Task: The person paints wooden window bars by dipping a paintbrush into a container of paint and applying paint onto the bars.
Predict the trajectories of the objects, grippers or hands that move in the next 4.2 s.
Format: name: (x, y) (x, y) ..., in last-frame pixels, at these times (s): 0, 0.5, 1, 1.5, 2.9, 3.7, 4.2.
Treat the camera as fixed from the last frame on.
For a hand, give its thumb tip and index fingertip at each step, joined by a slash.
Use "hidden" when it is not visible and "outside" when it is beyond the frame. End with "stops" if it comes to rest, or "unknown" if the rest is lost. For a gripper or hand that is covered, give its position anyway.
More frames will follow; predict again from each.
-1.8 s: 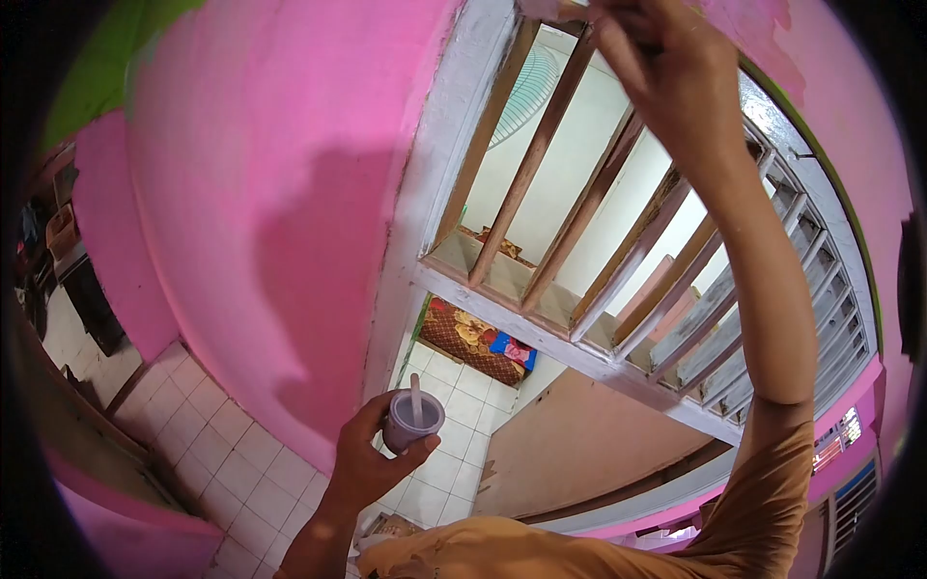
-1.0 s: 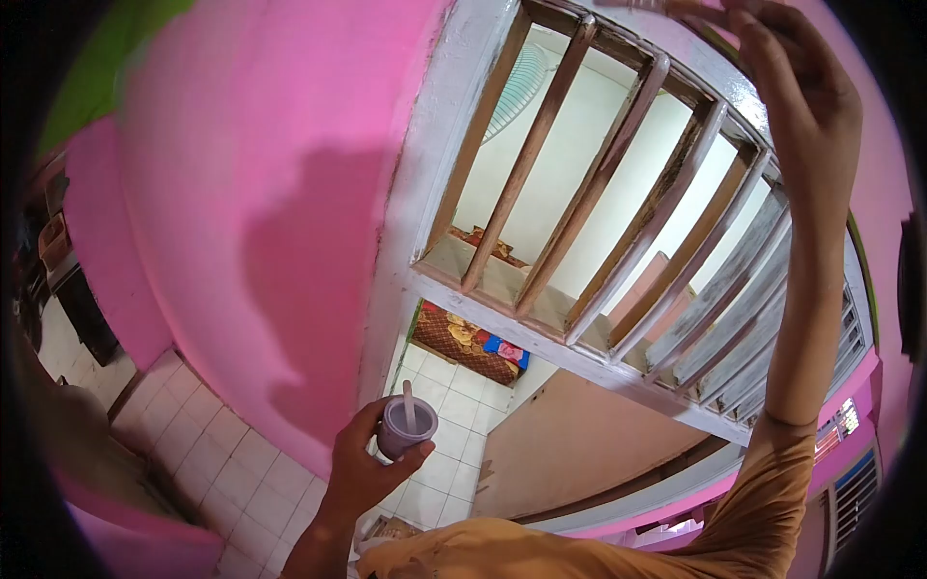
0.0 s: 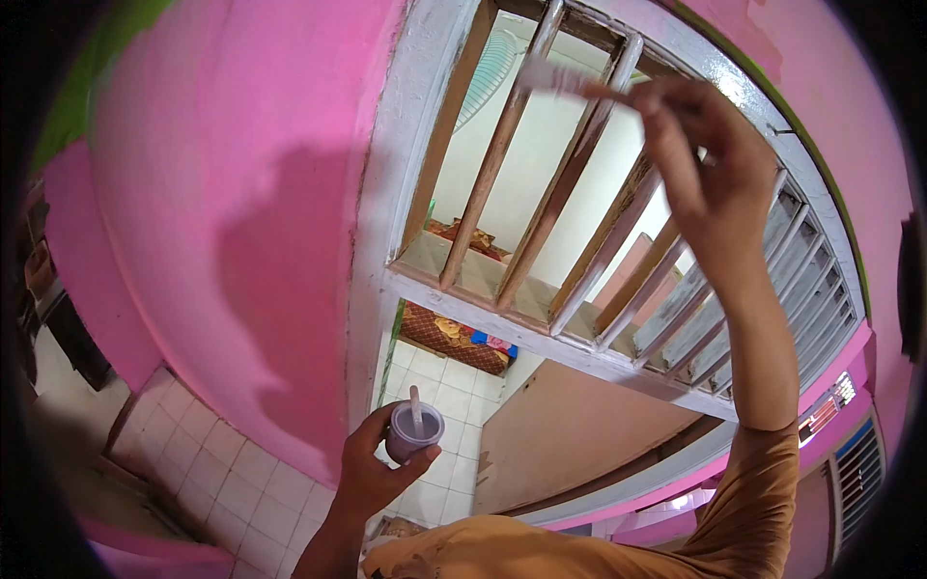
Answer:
wooden-handled paintbrush: (594, 90) (540, 193) (539, 197) (611, 110) (563, 116) (537, 218) (485, 306)
right hand: (639, 114)/(645, 95) (574, 223)/(579, 208) (571, 230)/(577, 216) (631, 128)/(638, 114) (601, 143)/(605, 124) (556, 268)/(569, 240) (509, 336)/(509, 319)

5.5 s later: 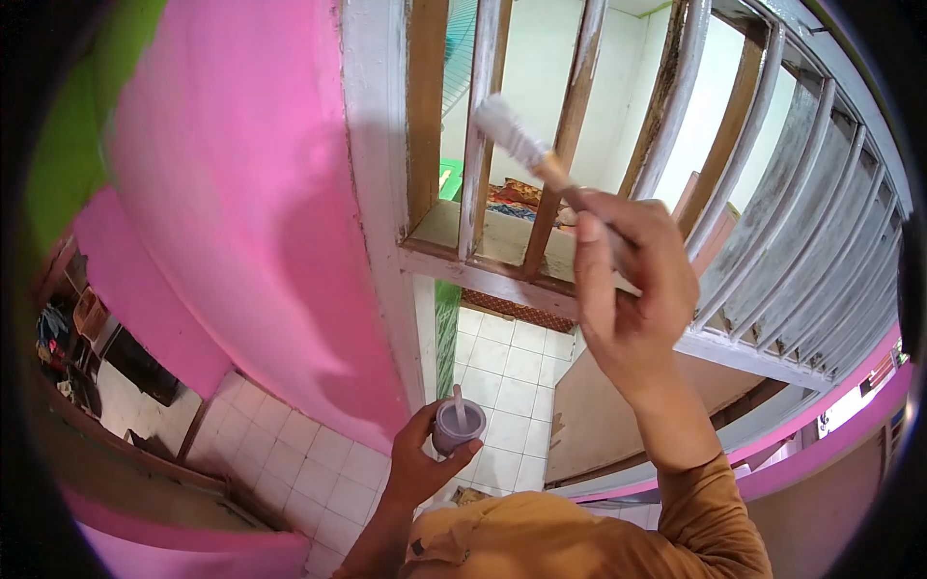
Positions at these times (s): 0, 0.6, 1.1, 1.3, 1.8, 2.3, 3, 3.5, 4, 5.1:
wooden-handled paintbrush: (555, 175) (513, 274) (556, 252) (644, 178) (670, 123) (643, 192) (600, 269) (595, 256) (593, 278) (601, 279)
small plastic paint cup with stir stick: (458, 426) (458, 426) (459, 424) (463, 420) (474, 416) (471, 418) (471, 425) (466, 436) (471, 436) (492, 425)
left hand: (473, 443)/(450, 404) (477, 442)/(450, 404) (477, 442)/(452, 404) (479, 438)/(453, 397) (491, 435)/(469, 394) (490, 436)/(464, 395) (492, 442)/(463, 401) (486, 451)/(453, 414) (494, 453)/(461, 413) (515, 440)/(482, 402)
right hand: (577, 226)/(589, 199) (537, 309)/(541, 285) (589, 288)/(595, 262) (673, 232)/(678, 200) (733, 174)/(729, 150) (695, 219)/(691, 204) (633, 302)/(634, 279) (621, 299)/(628, 274) (617, 315)/(622, 282) (616, 332)/(624, 287)

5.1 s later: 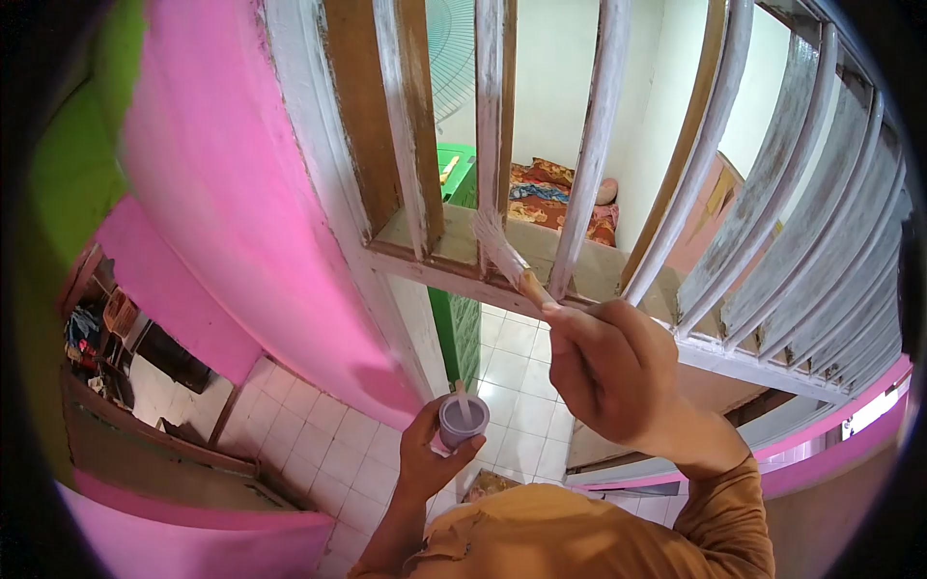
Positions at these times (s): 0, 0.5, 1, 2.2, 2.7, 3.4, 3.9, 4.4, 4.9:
wooden-handled paintbrush: (532, 287) (545, 292) (545, 282) (581, 395) (529, 414) (522, 405) (529, 402) (525, 414) (537, 406)
small plastic paint cup with stir stick: (462, 421) (464, 420) (470, 421) (486, 412) (482, 421) (477, 418) (486, 416) (481, 414) (480, 406)
left hand: (483, 437)/(455, 397) (485, 438)/(457, 397) (489, 440)/(460, 399) (501, 438)/(476, 386) (496, 445)/(471, 393) (492, 442)/(467, 397) (500, 439)/(476, 392) (496, 437)/(471, 391) (498, 428)/(467, 382)
right hand: (556, 344)/(551, 298) (571, 341)/(569, 313) (559, 352)/(561, 313) (616, 413)/(621, 391) (556, 413)/(558, 401) (544, 404)/(546, 391) (556, 397)/(555, 385) (562, 426)/(558, 409) (573, 425)/(572, 416)

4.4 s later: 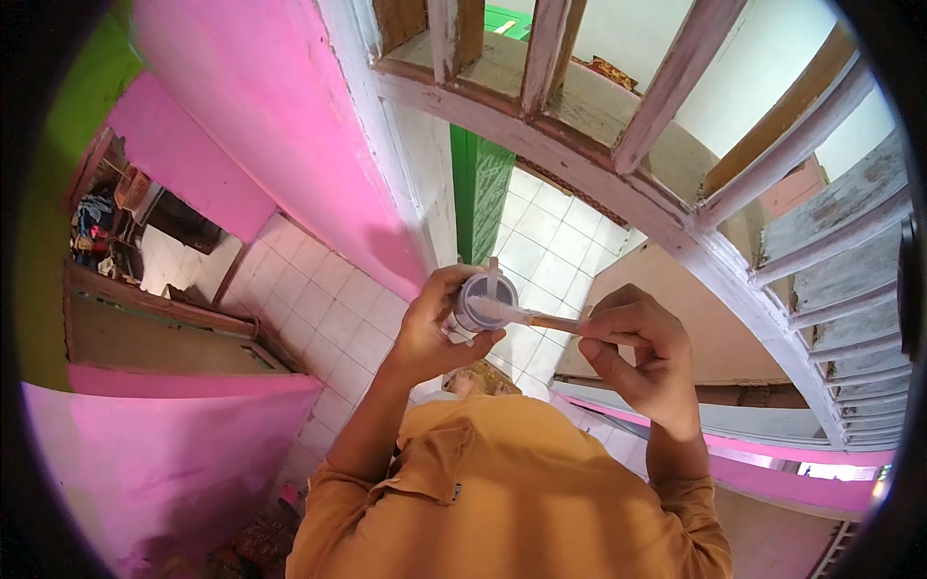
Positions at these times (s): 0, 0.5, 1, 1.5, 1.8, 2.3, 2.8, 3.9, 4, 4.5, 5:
wooden-handled paintbrush: (542, 320) (562, 313) (679, 234) (709, 68) hidden hidden hidden hidden hidden hidden hidden
small plastic paint cup with stir stick: (485, 303) (486, 293) (507, 240) (467, 268) (454, 273) (453, 281) (446, 291) stops
left hand: (497, 336)/(479, 272) (503, 326)/(477, 258) (528, 283)/(492, 201) (489, 299)/(456, 233) (475, 301)/(446, 241) (471, 311)/(444, 253) (466, 317)/(436, 262) (462, 322)/(435, 268) (464, 323)/(438, 268) stops
right hand: (584, 348)/(586, 326) (598, 352)/(603, 342) (703, 315)/(745, 305) (725, 189)/(755, 121) unknown

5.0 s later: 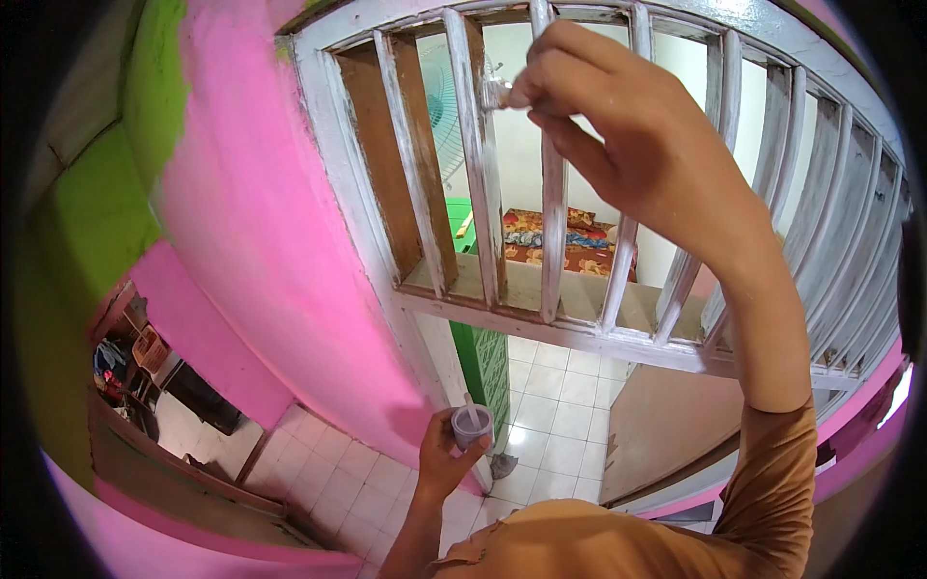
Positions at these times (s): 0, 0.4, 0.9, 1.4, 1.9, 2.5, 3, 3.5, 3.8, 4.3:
wooden-handled paintbrush: (504, 96) (501, 49) (507, 59) (510, 110) (507, 54) (518, 87) (523, 73) (502, 25) (502, 41) (493, 31)
right hand: (546, 100)/(541, 86) (549, 65)/(549, 47) (566, 66)/(550, 47) (558, 116)/(550, 104) (569, 78)/(571, 66) (560, 112)/(558, 92) (566, 66)/(561, 51) (573, 33)/(550, 22) (563, 52)/(557, 49) (551, 32)/(542, 22)

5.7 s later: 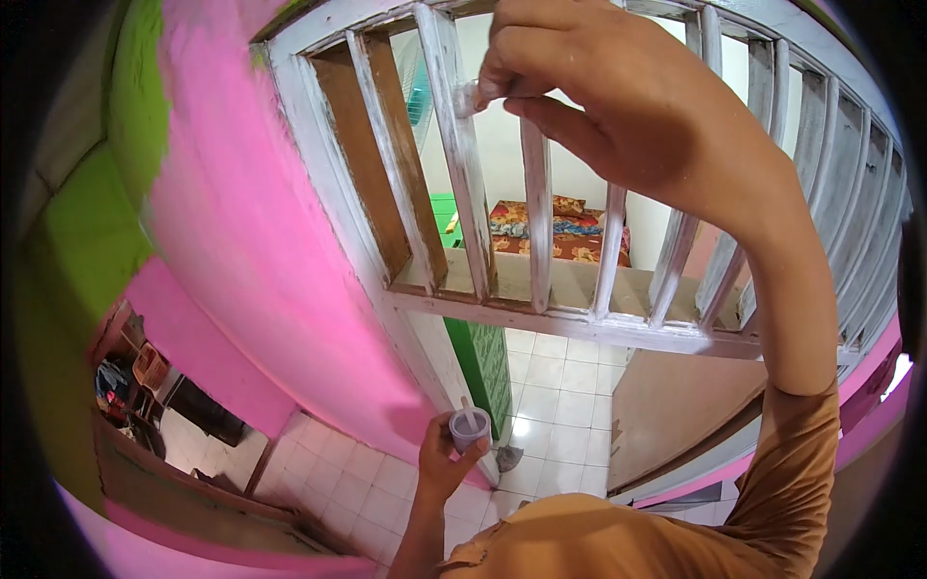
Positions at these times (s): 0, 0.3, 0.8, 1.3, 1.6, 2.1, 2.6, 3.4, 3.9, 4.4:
wooden-handled paintbrush: (475, 97) (478, 127) (501, 227) (507, 266) (504, 257) (505, 260) (502, 295) (506, 283) (504, 300) (496, 259)
right hand: (538, 92)/(541, 81) (529, 146)/(519, 139) (523, 264)/(517, 244) (533, 310)/(516, 294) (542, 301)/(522, 278) (542, 297)/(522, 271) (537, 324)/(519, 306) (536, 307)/(519, 294) (540, 331)/(519, 315) (530, 289)/(524, 262)

